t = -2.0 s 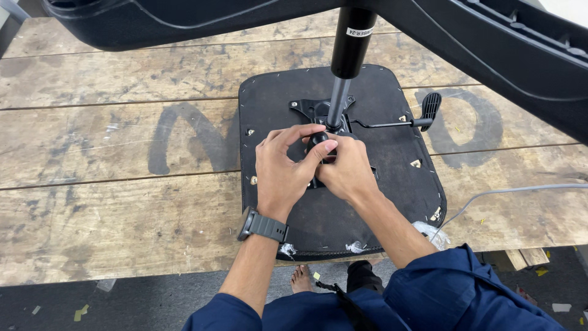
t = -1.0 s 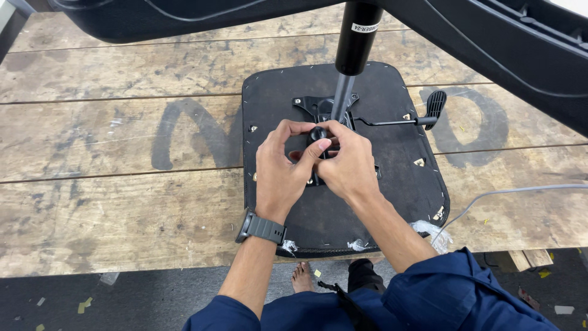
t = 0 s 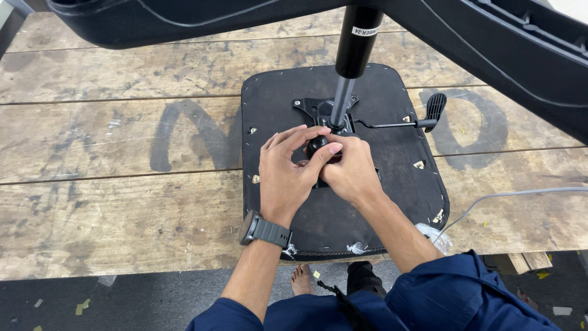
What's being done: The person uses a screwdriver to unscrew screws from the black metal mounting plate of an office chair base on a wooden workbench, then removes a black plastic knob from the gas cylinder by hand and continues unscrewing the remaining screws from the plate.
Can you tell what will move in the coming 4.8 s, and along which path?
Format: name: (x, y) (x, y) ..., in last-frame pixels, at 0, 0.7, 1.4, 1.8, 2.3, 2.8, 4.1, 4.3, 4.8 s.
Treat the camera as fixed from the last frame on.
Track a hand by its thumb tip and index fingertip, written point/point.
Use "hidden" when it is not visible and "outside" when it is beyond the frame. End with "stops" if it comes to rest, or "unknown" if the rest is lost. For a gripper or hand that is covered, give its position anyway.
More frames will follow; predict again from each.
left hand: (339, 148)/(325, 131) (307, 142)/(303, 117) (327, 150)/(326, 126) (331, 147)/(334, 129) (335, 145)/(334, 126) (338, 149)/(323, 135) (330, 141)/(325, 127) (333, 139)/(328, 127) (331, 142)/(306, 135)
right hand: (314, 158)/(314, 148) (305, 158)/(310, 141) (310, 160)/(312, 154) (312, 154)/(325, 136) (314, 156)/(322, 140) (328, 157)/(316, 142) (315, 150)/(313, 143) (317, 148)/(314, 146) (314, 164)/(314, 145)

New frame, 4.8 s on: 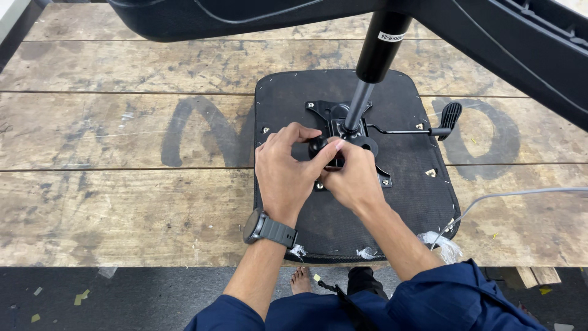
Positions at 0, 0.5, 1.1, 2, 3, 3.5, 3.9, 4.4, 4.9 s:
black-handled screwdriver: (318, 151) (325, 152) (329, 155) (340, 158) (337, 161) (332, 161) (332, 163) (335, 161) (305, 151)
left hand: (342, 144)/(317, 136) (335, 145)/(337, 130) (342, 148)/(343, 137) (366, 161)/(350, 146) (324, 211)/(290, 166) (327, 227)/(290, 169) (328, 227)/(291, 169) (328, 227)/(292, 169) (290, 194)/(257, 170)
right hand: (322, 165)/(323, 147) (320, 167)/(323, 157) (319, 161)/(325, 161) (328, 165)/(326, 157) (333, 155)/(349, 162) (336, 156)/(353, 160) (338, 159)/(341, 152) (353, 160)/(335, 160) (308, 147)/(309, 140)

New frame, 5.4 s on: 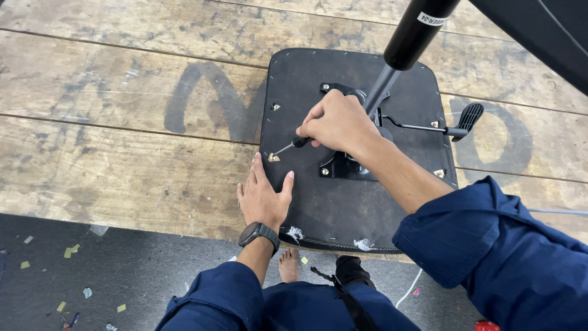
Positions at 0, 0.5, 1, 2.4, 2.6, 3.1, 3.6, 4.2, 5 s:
black-handled screwdriver: (302, 140) (301, 139) (283, 141) (288, 140) (283, 136) (292, 140) (290, 139) (288, 142) (282, 140)
right hand: (303, 131)/(306, 135) (300, 130)/(306, 136) (284, 128)/(294, 121) (292, 126)/(305, 129) (284, 135)/(294, 134) (303, 125)/(310, 138) (291, 133)/(308, 125) (277, 120)/(298, 125) (269, 121)/(289, 121)

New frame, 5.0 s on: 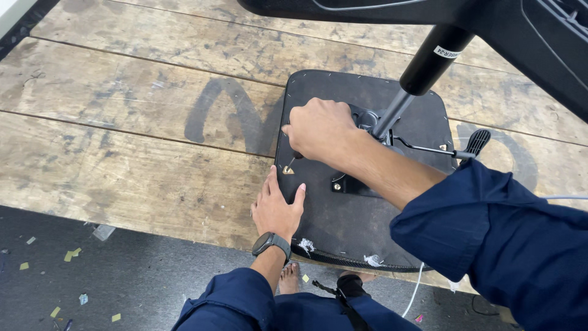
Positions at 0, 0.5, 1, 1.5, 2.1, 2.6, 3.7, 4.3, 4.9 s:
right hand: (288, 134)/(306, 135) (288, 157)/(306, 139) (299, 154)/(302, 140) (311, 152)/(308, 141) (305, 147)/(306, 140) (291, 146)/(309, 139) (279, 147)/(297, 148) (311, 142)/(301, 132) (302, 134)/(319, 140)

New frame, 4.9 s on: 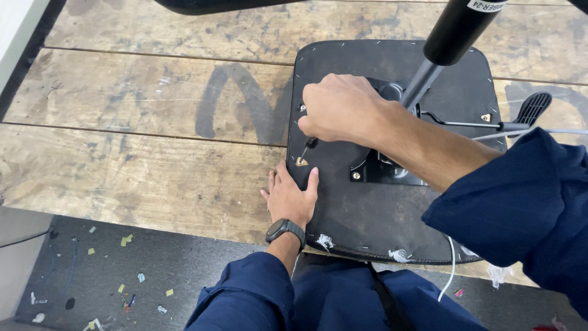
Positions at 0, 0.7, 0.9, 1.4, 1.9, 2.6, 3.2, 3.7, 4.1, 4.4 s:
black-handled screwdriver: (313, 141) (320, 136) (321, 126) (334, 80) stops
right hand: (310, 120)/(331, 125) (313, 138)/(330, 120) (317, 118)/(330, 107) (330, 78)/(344, 69) (333, 70)/(352, 60) (329, 73)/(341, 66) (328, 75)/(341, 68) (327, 76)/(339, 68) (328, 75)/(340, 68) (326, 73)/(343, 73)

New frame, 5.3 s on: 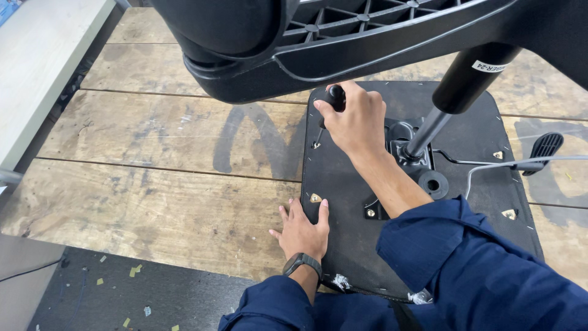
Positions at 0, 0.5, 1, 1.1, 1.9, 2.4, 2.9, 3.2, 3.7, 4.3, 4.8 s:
black-handled screwdriver: (328, 114) (326, 121) (330, 115) (332, 117) (332, 125) (332, 127) (336, 122) (339, 124) (336, 121) (333, 118) (331, 117)
right hand: (318, 102)/(330, 96) (325, 123)/(320, 106) (319, 103)/(331, 89) (325, 108)/(336, 85) (322, 114)/(335, 112) (324, 108)/(344, 112) (329, 101)/(346, 109) (335, 114)/(353, 98) (333, 103)/(347, 99) (326, 123)/(333, 93) (321, 116)/(335, 93)

